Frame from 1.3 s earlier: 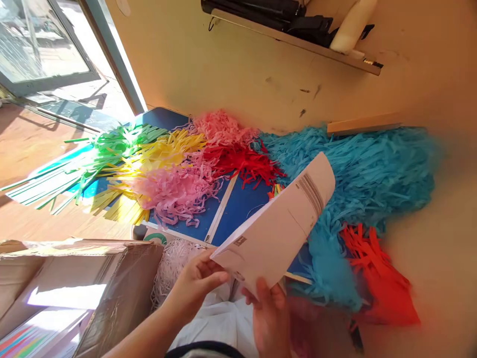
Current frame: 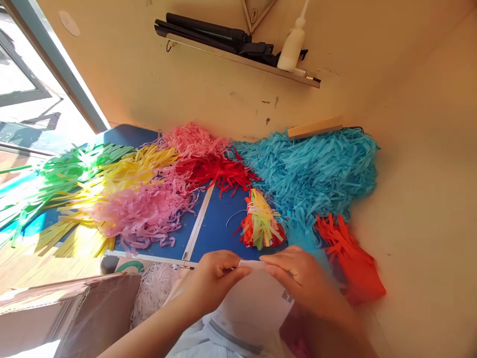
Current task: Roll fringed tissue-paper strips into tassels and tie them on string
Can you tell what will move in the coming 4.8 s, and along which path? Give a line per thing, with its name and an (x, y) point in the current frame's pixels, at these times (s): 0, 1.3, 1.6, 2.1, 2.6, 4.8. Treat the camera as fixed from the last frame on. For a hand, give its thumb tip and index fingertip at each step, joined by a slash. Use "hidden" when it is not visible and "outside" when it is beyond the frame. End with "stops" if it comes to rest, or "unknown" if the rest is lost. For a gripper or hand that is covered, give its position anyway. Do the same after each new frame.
white printed tassel garland package: (253, 306) (244, 297) (247, 295) (245, 289) (242, 286) (225, 280)
tan paper sheet: (315, 128) (315, 128) (315, 128) (315, 128) (315, 128) (255, 221)
left hand: (249, 266)/(238, 287) (225, 257)/(228, 267) (225, 258)/(228, 262) (222, 256)/(223, 253) (230, 254)/(232, 257) (199, 267)/(208, 266)
right hand: (267, 264)/(257, 264) (271, 268)/(268, 283) (271, 266)/(266, 276) (271, 262)/(274, 283) (260, 255)/(258, 270) (301, 218)/(296, 214)

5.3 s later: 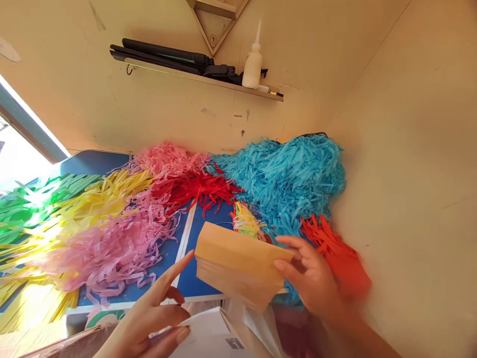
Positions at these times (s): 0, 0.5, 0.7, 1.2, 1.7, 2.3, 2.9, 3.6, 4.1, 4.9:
white printed tassel garland package: (212, 336) outside outside outside outside outside outside outside outside (239, 304)
tan paper sheet: (242, 264) (209, 261) (203, 289) (213, 299) (207, 311) (204, 316) (213, 313) (212, 313) (211, 308) (220, 270)
left hand: (175, 323)/(183, 332) outside/(191, 350) outside (196, 350)/outside (205, 347)/outside (205, 349)/outside (209, 349)/outside (210, 349)/outside (213, 340)/(212, 355) (201, 303)/(203, 315)
right hand: (275, 263)/(274, 246) (232, 300)/(226, 274) (187, 320)/(176, 311) (209, 300)/(198, 291) (201, 301)/(195, 302) (207, 304)/(196, 308) (204, 300)/(199, 298) (204, 306)/(203, 310) (200, 315)/(205, 318) (212, 314)/(214, 317)

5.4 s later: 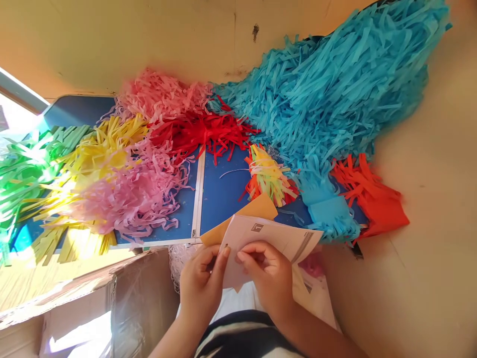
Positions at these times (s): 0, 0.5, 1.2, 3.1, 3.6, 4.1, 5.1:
white printed tassel garland package: (267, 249) (266, 248) (252, 258) hidden (272, 213) (219, 194) (210, 175)
tan paper sheet: (242, 217) (242, 217) (243, 222) (285, 180) (346, 157) stops
multicolored tassel bunch: (268, 176) (268, 176) (268, 176) (268, 176) (268, 176) (268, 176) (256, 171)
left hand: (227, 249)/(231, 252) (229, 252)/(232, 253) (225, 254)/(224, 259) unknown
right hand: (241, 252)/(242, 254) (242, 250)/(242, 253) (263, 244)/(270, 234) (406, 160)/(382, 170) (406, 184)/(385, 178) (303, 255)/(278, 210) (261, 176)/(256, 153)

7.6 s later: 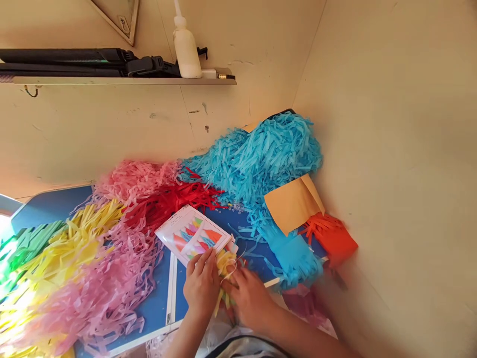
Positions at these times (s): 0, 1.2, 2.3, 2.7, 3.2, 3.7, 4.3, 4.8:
white printed tassel garland package: (194, 239) (218, 264) (211, 276) (219, 296) (222, 295) (218, 296) (219, 302) (219, 303)
left hand: (213, 262)/(216, 252) (204, 255)/(203, 245) (171, 324)/(187, 277) (206, 287)/(209, 275) (206, 278)/(200, 256) (196, 265)/(199, 267) (196, 264)/(190, 246) (198, 256)/(199, 254)

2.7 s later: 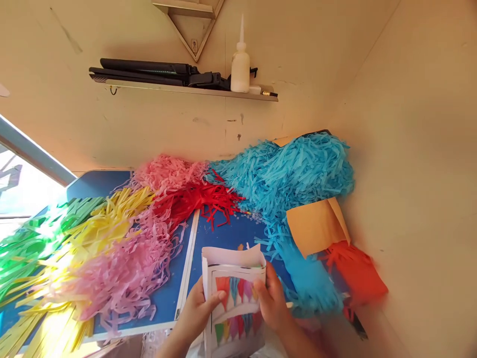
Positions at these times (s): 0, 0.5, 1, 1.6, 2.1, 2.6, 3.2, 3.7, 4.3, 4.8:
white printed tassel garland package: (234, 301) (236, 302) (232, 301) (233, 308) (232, 309) (232, 306) (232, 308) (231, 309) (231, 311) (229, 314)
left hand: (223, 289)/(224, 278) (222, 280)/(217, 256) (214, 264)/(216, 267) (214, 263)/(210, 244) (217, 256)/(218, 254) (221, 253)/(222, 252) (216, 253)/(220, 257) (217, 260)/(223, 260) (217, 264)/(223, 259) (223, 266)/(228, 263)
right hand: (256, 280)/(254, 256) (256, 275)/(258, 257) (250, 269)/(253, 269) (248, 267)/(253, 237) (246, 268)/(244, 254) (245, 267)/(243, 253) (245, 265)/(242, 252) (247, 262)/(246, 256) (247, 262)/(243, 258) (244, 263)/(238, 259)

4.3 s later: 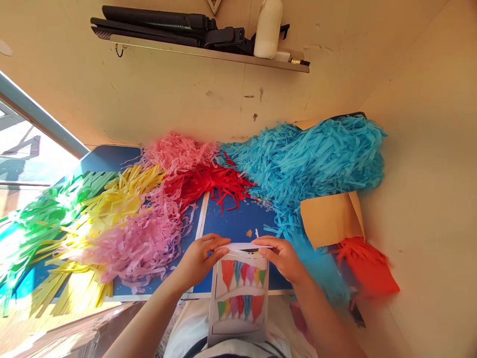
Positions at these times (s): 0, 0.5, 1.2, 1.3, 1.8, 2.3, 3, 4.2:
white printed tassel garland package: (239, 292) (239, 296) (240, 298) (238, 301) (235, 302) (236, 299) (245, 300) (251, 299)
left hand: (227, 247)/(232, 243) (234, 250)/(238, 247) (236, 255)/(236, 251) (235, 258)/(229, 242) (228, 253)/(226, 259) (244, 259)/(231, 255) (253, 264)/(268, 259) (248, 281)/(263, 279)
right hand: (258, 248)/(252, 244) (255, 249)/(248, 244) (242, 251)/(237, 258) (237, 253)/(234, 259) (237, 258)/(234, 262) (250, 264)/(251, 248) (245, 279)/(254, 281) (247, 291)/(245, 267)

